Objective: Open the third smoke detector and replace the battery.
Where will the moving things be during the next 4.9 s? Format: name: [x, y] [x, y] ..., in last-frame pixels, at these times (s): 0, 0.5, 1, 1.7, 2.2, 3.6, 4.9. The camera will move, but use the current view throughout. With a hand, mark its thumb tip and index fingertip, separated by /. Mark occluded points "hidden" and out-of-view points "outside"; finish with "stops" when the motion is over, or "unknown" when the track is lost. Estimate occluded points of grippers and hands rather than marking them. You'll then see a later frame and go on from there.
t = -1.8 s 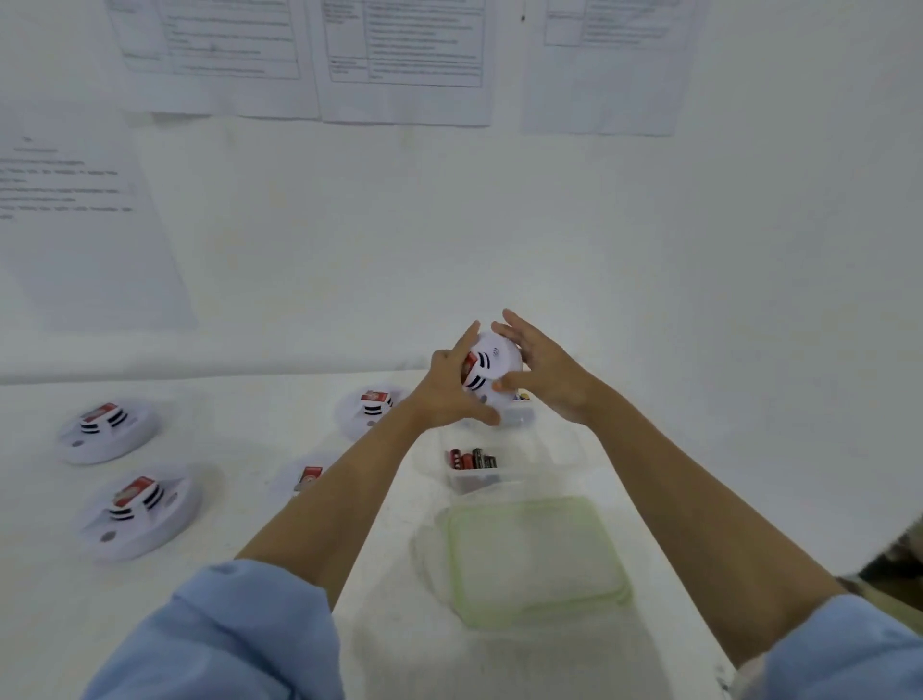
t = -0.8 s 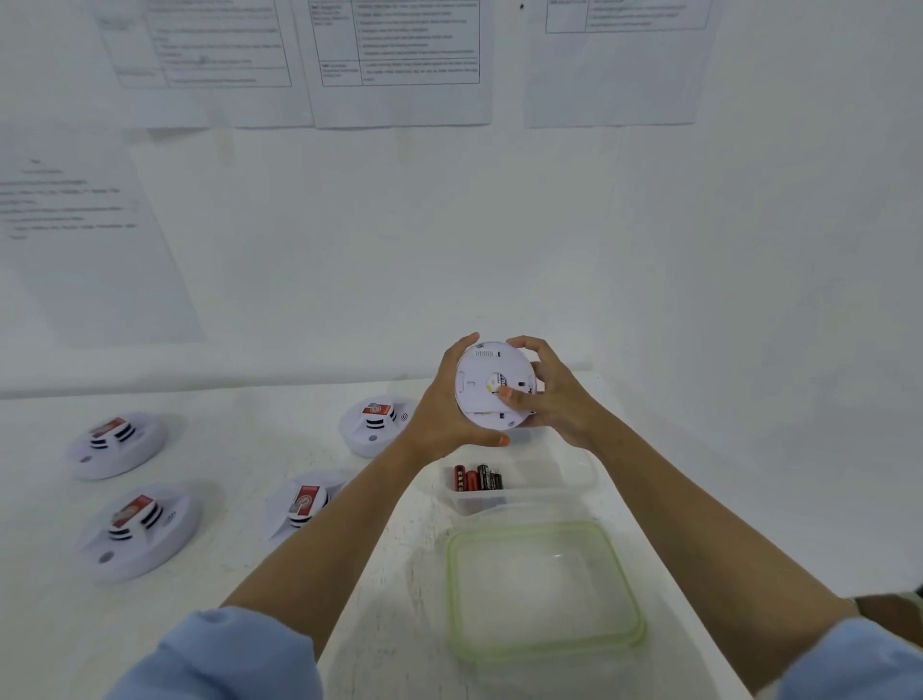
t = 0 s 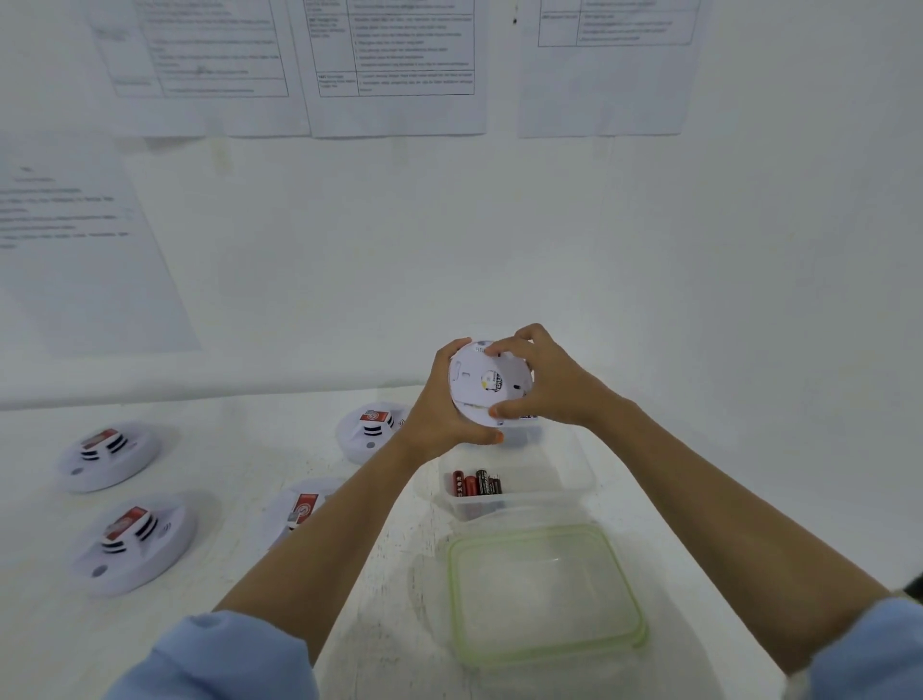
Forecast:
round white smoke detector: [490, 382] [478, 387] [476, 389] [475, 392] [474, 387] [469, 438] [471, 398]
white mounting plate: [492, 381] [484, 386] [482, 387] [482, 388] [486, 384] [548, 584] [548, 584]
black AA battery: hidden hidden hidden hidden hidden [493, 439] [486, 398]
black AA battery: hidden hidden hidden hidden hidden [504, 433] [498, 398]
left hand: [503, 437]/[475, 351] [498, 440]/[467, 355] [492, 443]/[465, 352] [489, 444]/[468, 357] [497, 435]/[471, 353] [494, 509]/[451, 404] [491, 453]/[461, 369]
right hand: [491, 410]/[485, 347] [483, 420]/[479, 362] [490, 419]/[467, 359] [493, 419]/[472, 358] [494, 419]/[474, 361] [493, 466]/[476, 408] [486, 401]/[486, 389]

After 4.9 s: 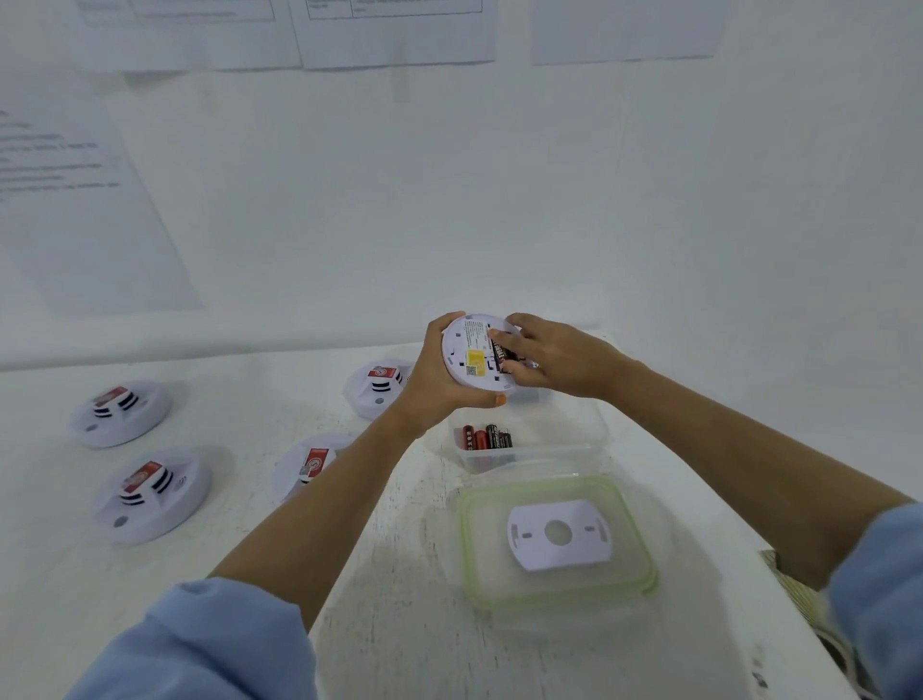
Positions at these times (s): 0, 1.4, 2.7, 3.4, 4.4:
round white smoke detector: [480, 352] [484, 360] [477, 348] [483, 345] [440, 312]
black AA battery: [496, 352] [503, 360] [516, 436] stops
black AA battery: [508, 352] [513, 357] [506, 347] [517, 329] [529, 437]
left hand: [501, 407]/[469, 323] [496, 416]/[468, 327] [498, 406]/[461, 316] [499, 403]/[464, 319] [455, 359]/[418, 290]
right hand: [496, 354]/[495, 343] [509, 386]/[500, 346] [498, 331]/[499, 321] [502, 334]/[515, 320] [471, 376]/[460, 388]

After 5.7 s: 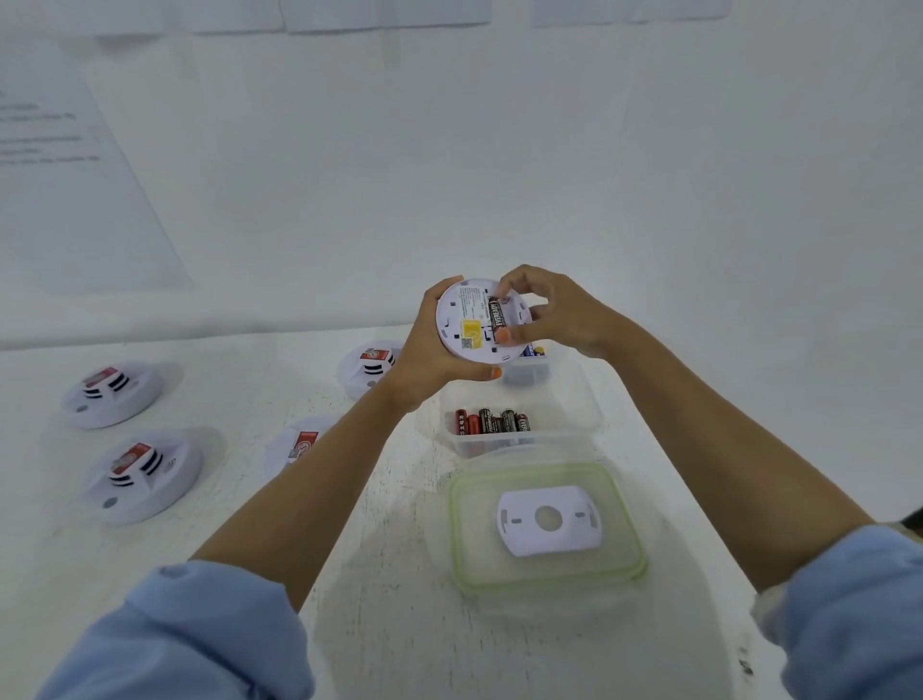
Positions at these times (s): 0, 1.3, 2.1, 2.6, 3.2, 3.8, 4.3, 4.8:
round white smoke detector: [482, 322] [448, 312] [470, 310] [459, 349] [442, 437] [462, 387] [465, 350] [465, 334]
white mounting plate: [548, 520] [548, 520] [548, 520] [548, 520] [546, 523] [479, 388] [471, 348] [469, 331]
black and red AA battery: [498, 316] [460, 310] [485, 309] [476, 347] [458, 436] hidden hidden hidden
dark AA battery: hidden [504, 326] [498, 314] [488, 345] [475, 435] hidden hidden hidden
left hand: [495, 379]/[465, 290] [459, 366]/[432, 286] [488, 366]/[456, 281] [481, 410]/[441, 315] [459, 518]/[420, 395] [484, 458]/[442, 347] [486, 414]/[447, 314] [487, 392]/[446, 303]
right hand: [497, 342]/[499, 302] [498, 308]/[491, 301] [494, 294]/[486, 281] [500, 362]/[507, 292] [551, 558]/[526, 489] [478, 426]/[459, 353] [476, 381]/[444, 319] [465, 358]/[450, 304]

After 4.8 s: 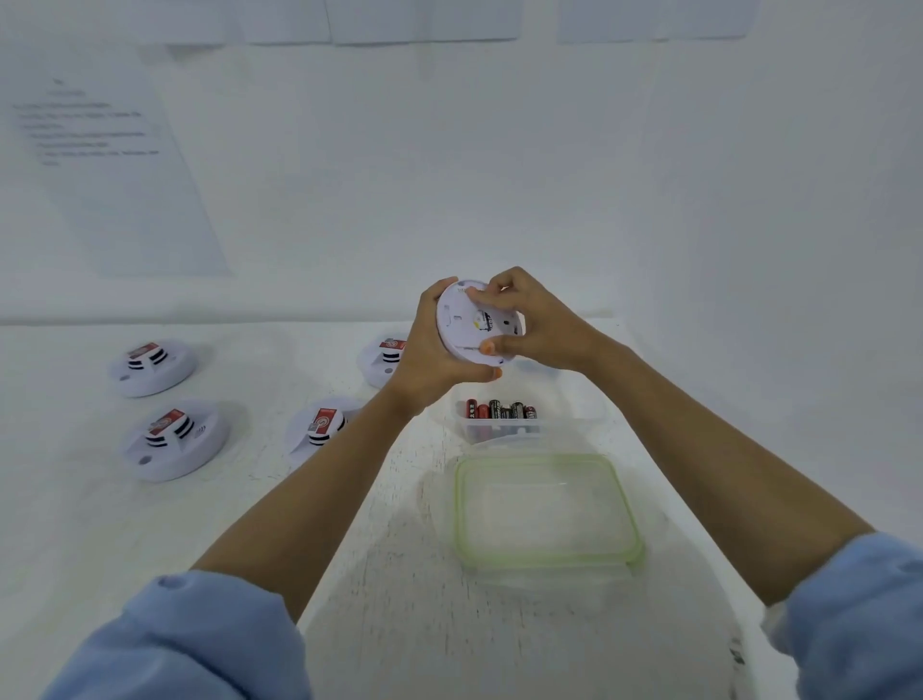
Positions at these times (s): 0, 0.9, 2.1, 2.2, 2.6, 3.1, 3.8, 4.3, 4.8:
round white smoke detector: [479, 323] [304, 322] [268, 350] stops
left hand: [497, 378]/[463, 294] [305, 345]/[295, 299] [268, 370]/[271, 323] [268, 370]/[272, 323] [268, 369]/[271, 321] [259, 374]/[275, 330] stops
right hand: [477, 345]/[466, 295] [321, 331]/[337, 295] [269, 373]/[303, 332] [267, 372]/[303, 331] [267, 372]/[302, 329] [276, 379]/[287, 335] stops

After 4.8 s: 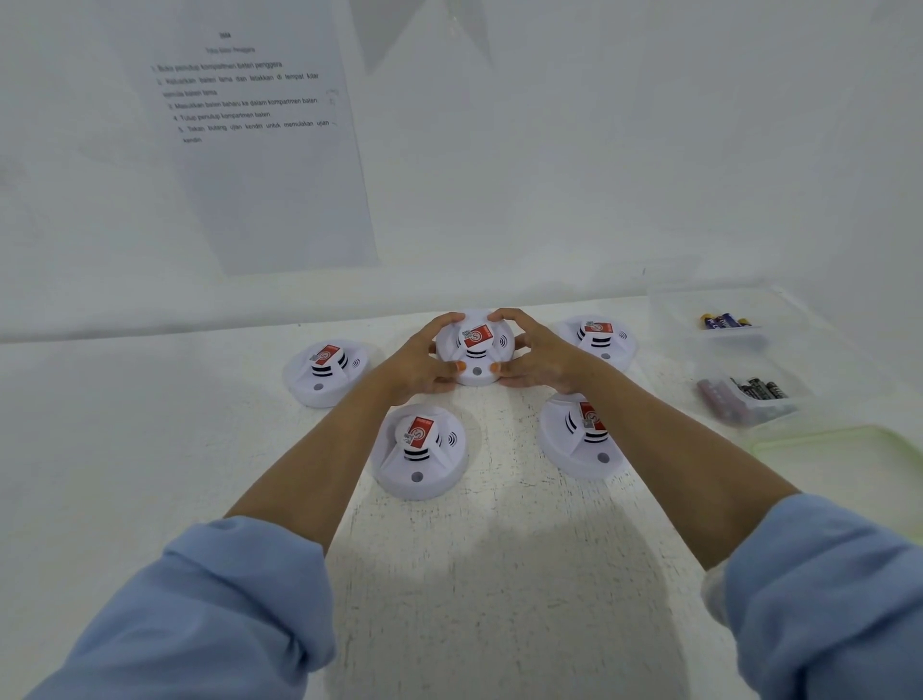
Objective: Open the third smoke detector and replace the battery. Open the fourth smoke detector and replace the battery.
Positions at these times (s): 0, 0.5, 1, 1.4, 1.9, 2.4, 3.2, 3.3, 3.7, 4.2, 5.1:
round white smoke detector: [420, 450] [420, 450] [420, 450] [420, 450] [420, 450] [420, 450] [422, 435] [419, 436] [468, 369] [649, 286] [688, 308]
white mounting plate: hidden hidden hidden hidden hidden hidden hidden hidden hidden [704, 279] [766, 302]
left hand: [468, 371]/[466, 322] [468, 370]/[467, 323] [467, 371]/[467, 323] [466, 362]/[464, 318] [469, 356]/[466, 319] [460, 344]/[451, 322] [437, 518]/[403, 412] [435, 514]/[402, 414] [489, 434]/[448, 325] [732, 354]/[670, 270] [812, 360]/[753, 265]
right hand: [490, 371]/[485, 326] [490, 373]/[486, 325] [490, 372]/[485, 326] [489, 368]/[485, 322] [495, 363]/[494, 321] [486, 350]/[500, 302] [433, 504]/[443, 408] [434, 504]/[439, 411] [495, 436]/[484, 332] [730, 280]/[693, 270] [782, 334]/[759, 261]

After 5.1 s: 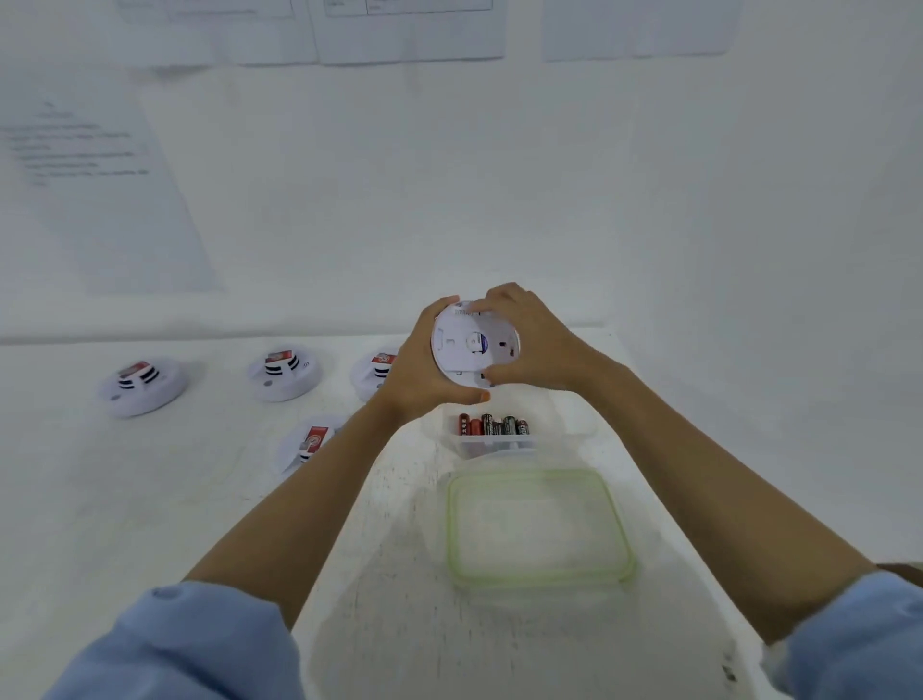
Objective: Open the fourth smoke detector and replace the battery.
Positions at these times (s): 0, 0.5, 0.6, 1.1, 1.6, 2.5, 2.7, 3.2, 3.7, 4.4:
round white smoke detector: [475, 345] [472, 345] [473, 346] [479, 354] [481, 346] [457, 368] [438, 374] [422, 423] [466, 383] [471, 341]
white mounting plate: [477, 343] [478, 343] [479, 344] [487, 350] [489, 342] [491, 380] [504, 427] [516, 515] stops
left hand: [493, 400]/[466, 308] [483, 400]/[466, 313] [482, 402]/[466, 316] [491, 409]/[482, 319] [492, 406]/[474, 309] [481, 439]/[444, 338] [460, 454]/[420, 346] [434, 526]/[395, 395] [487, 462]/[448, 348] [493, 395]/[460, 307]
right hand: [479, 374]/[466, 305] [482, 373]/[466, 318] [482, 376]/[472, 326] [493, 388]/[474, 329] [496, 377]/[478, 315] [498, 430]/[477, 360] [519, 480]/[478, 403] [486, 478]/[482, 444] [481, 407]/[467, 354] [494, 358]/[490, 334]

